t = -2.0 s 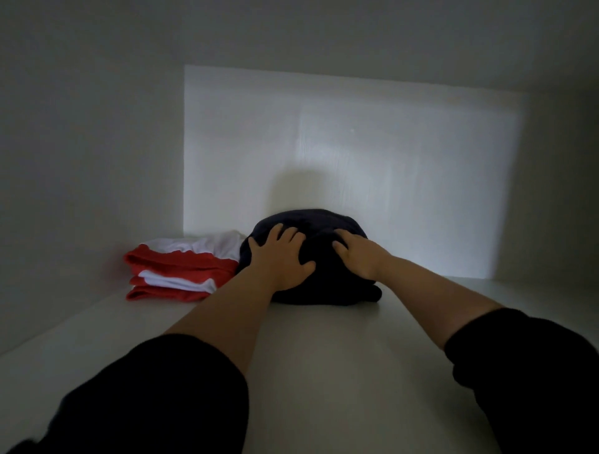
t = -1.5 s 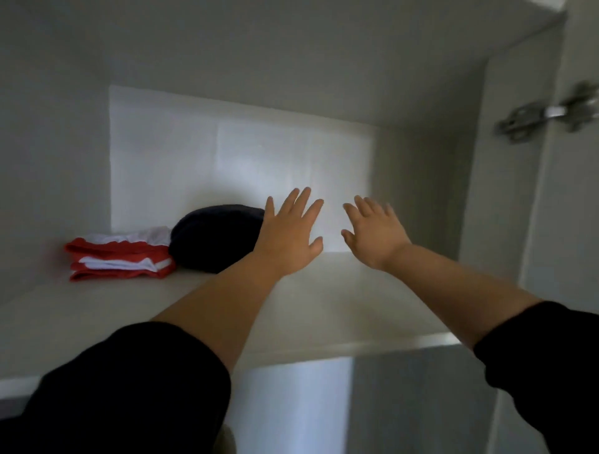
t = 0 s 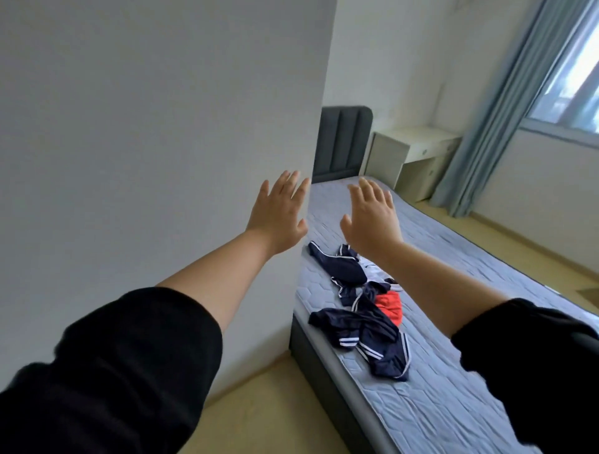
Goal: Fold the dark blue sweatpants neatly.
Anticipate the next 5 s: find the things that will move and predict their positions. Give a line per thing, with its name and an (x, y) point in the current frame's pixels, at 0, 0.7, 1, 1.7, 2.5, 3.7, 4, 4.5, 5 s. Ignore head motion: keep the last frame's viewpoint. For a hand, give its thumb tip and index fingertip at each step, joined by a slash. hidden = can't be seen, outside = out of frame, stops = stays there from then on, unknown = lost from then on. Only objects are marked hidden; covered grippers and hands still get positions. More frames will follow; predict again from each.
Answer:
dark blue sweatpants with white stripes: (367, 332) (367, 332) (367, 332) (360, 327) (308, 342) (326, 399) (313, 414) (316, 451) (330, 410)
left hand: (303, 216)/(304, 176) (359, 293)/(353, 275) (349, 336)/(343, 320) (345, 363)/(339, 335) (266, 372)/(265, 364) (312, 388)/(306, 399) (306, 415)/(289, 418) (326, 446)/(314, 445) (323, 425)/(325, 422)
right hand: (344, 213)/(352, 181) (383, 300)/(382, 291) (380, 354)/(384, 345) (373, 353)/(370, 352) (272, 360)/(274, 360) (321, 361)/(303, 354) (333, 427)/(308, 407) (294, 424)/(287, 428) (310, 409)/(304, 409)

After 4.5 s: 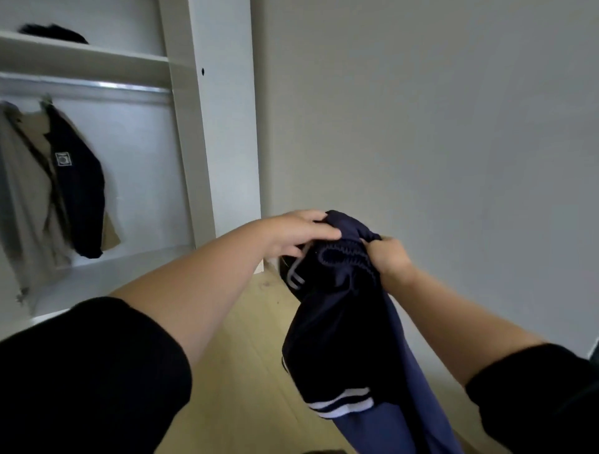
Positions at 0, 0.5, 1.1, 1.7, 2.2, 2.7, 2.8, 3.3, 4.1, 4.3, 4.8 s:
dark blue sweatpants with white stripes: (351, 332) (404, 332) (333, 271) (290, 245) (277, 275) (295, 283) (300, 283) (314, 281) (324, 279) (314, 278) (320, 258)
left hand: (340, 232)/(338, 225) (355, 205)/(359, 211) (315, 122)/(317, 130) (217, 134)/(219, 140) (221, 150)/(216, 152) (246, 175)/(235, 176) (242, 164)/(235, 168) (267, 169)/(266, 171) (269, 155)/(276, 154) (266, 159)/(272, 161) (270, 152)/(278, 143)
right hand: (358, 245)/(353, 246) (369, 215)/(371, 231) (334, 193)/(342, 196) (360, 137)/(352, 136) (355, 146)/(350, 155) (342, 160)/(339, 154) (369, 152)/(357, 158) (396, 166)/(381, 166) (391, 136)/(379, 175) (382, 161)/(373, 171) (379, 130)/(361, 132)

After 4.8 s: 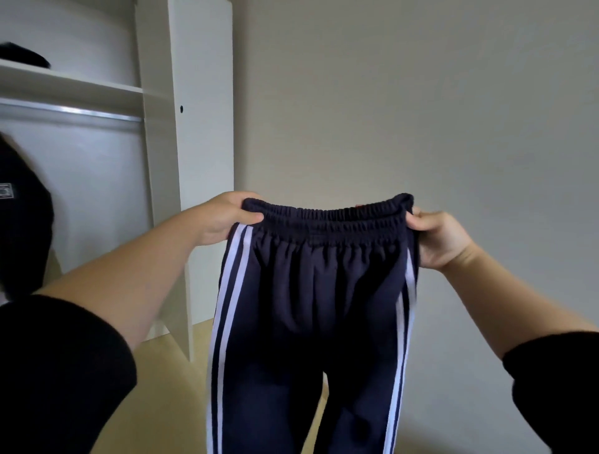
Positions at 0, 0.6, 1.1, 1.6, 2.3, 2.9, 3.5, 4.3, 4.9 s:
dark blue sweatpants with white stripes: (316, 342) (318, 353) (331, 363) (353, 365) (343, 369) (351, 365) (419, 372) (564, 390) outside
left hand: (262, 221)/(271, 212) (314, 225)/(325, 225) (304, 261)/(343, 241) (345, 268)/(335, 261) (350, 276)/(341, 263) (367, 239)/(353, 236) (445, 252)/(446, 237) (598, 237)/outside outside
right hand: (389, 216)/(367, 213) (353, 253)/(333, 245) (359, 256)/(349, 243) (377, 249)/(371, 244) (366, 256)/(378, 255) (385, 235)/(384, 238) (462, 261)/(462, 219) outside outside

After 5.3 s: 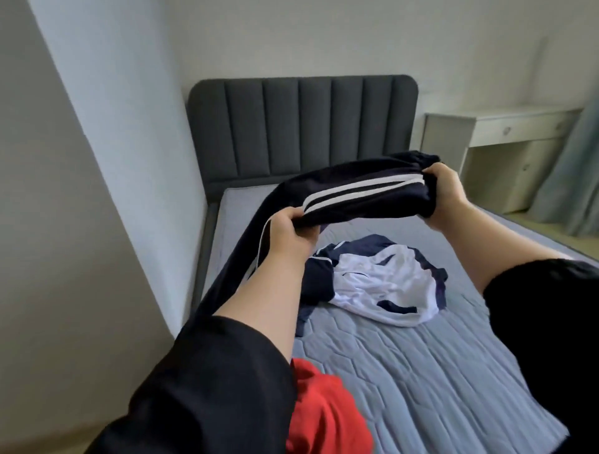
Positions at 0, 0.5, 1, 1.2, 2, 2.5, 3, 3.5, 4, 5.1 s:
dark blue sweatpants with white stripes: (295, 201) (340, 359) (332, 356) (332, 356) (320, 343) (330, 360) (344, 383) (371, 392) (361, 396) (339, 378)
red garment: (323, 412) (323, 412) (311, 428) (291, 336) (274, 266) stops
left hand: (305, 219)/(307, 207) (345, 377)/(346, 369) (307, 407)/(311, 389) (285, 319)/(286, 310) (317, 406)/(325, 361) (325, 391)/(336, 368) (391, 432)/(391, 413) (404, 441)/(416, 411) (408, 452)/(411, 425) (357, 398)/(359, 404)
right hand: (421, 176)/(413, 176) (438, 365)/(462, 359) (340, 394)/(336, 399) (320, 301)/(321, 304) (349, 405)/(355, 367) (426, 410)/(409, 386) (522, 389)/(527, 389) outside outside (540, 416)/(516, 415)

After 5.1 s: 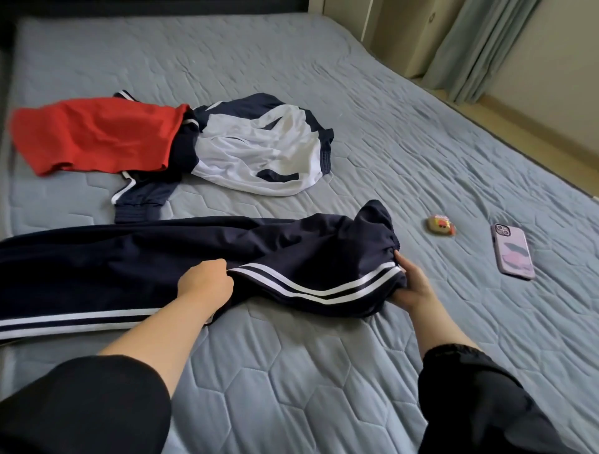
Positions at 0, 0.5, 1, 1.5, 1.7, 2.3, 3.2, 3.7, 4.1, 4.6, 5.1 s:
dark blue sweatpants with white stripes: (197, 257) (216, 265) (252, 276) (243, 275) (238, 275) (234, 271) (234, 271) (193, 258) (158, 281) (166, 275) (169, 261)
left hand: (218, 274)/(219, 279) (260, 304)/(276, 279) (286, 332)/(307, 294) (281, 331)/(299, 293) (276, 331)/(295, 293) (293, 328)/(294, 298) (70, 290)/(56, 272) outside outside outside outside
right hand: (389, 253)/(371, 256) (440, 243)/(435, 257) (502, 300)/(499, 304) (458, 279)/(460, 289) (472, 285)/(481, 280) (388, 259)/(403, 236) (118, 265)/(136, 242) (74, 247)/(85, 250) (38, 218)/(50, 227) (75, 226)/(86, 235) (52, 225)/(64, 229)

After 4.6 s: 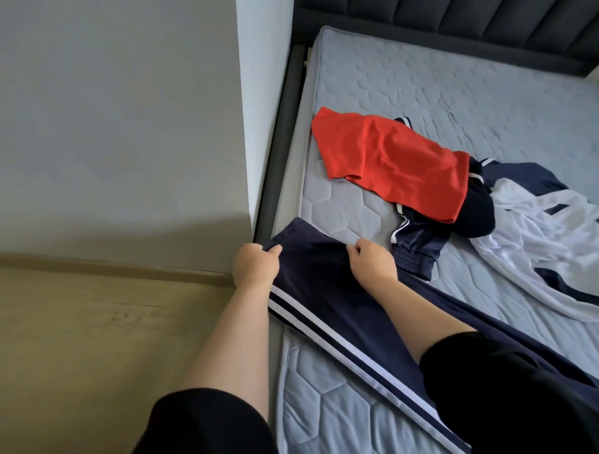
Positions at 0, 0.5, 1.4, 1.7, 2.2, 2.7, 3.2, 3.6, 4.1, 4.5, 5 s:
dark blue sweatpants with white stripes: (412, 342) (445, 342) (447, 379) (447, 379) (447, 379) (447, 379) (447, 379) (469, 394) (511, 413) (511, 413) (539, 450)
left hand: (276, 245)/(272, 260) (295, 245)/(300, 231) (393, 283)/(390, 260) (397, 322)/(395, 288) (345, 306)/(342, 273) (344, 292)/(333, 262) (451, 370)/(448, 332) (474, 394)/(470, 345) (466, 377)/(467, 333) (510, 414)/(507, 370) outside
right hand: (351, 244)/(358, 259) (351, 242)/(352, 247) (486, 312)/(486, 303) (457, 344)/(467, 320) (406, 341)/(424, 318) (402, 339)/(421, 316) (545, 403)/(554, 388) (575, 385)/(569, 382) (497, 372)/(507, 344) (577, 428)/(590, 404) outside

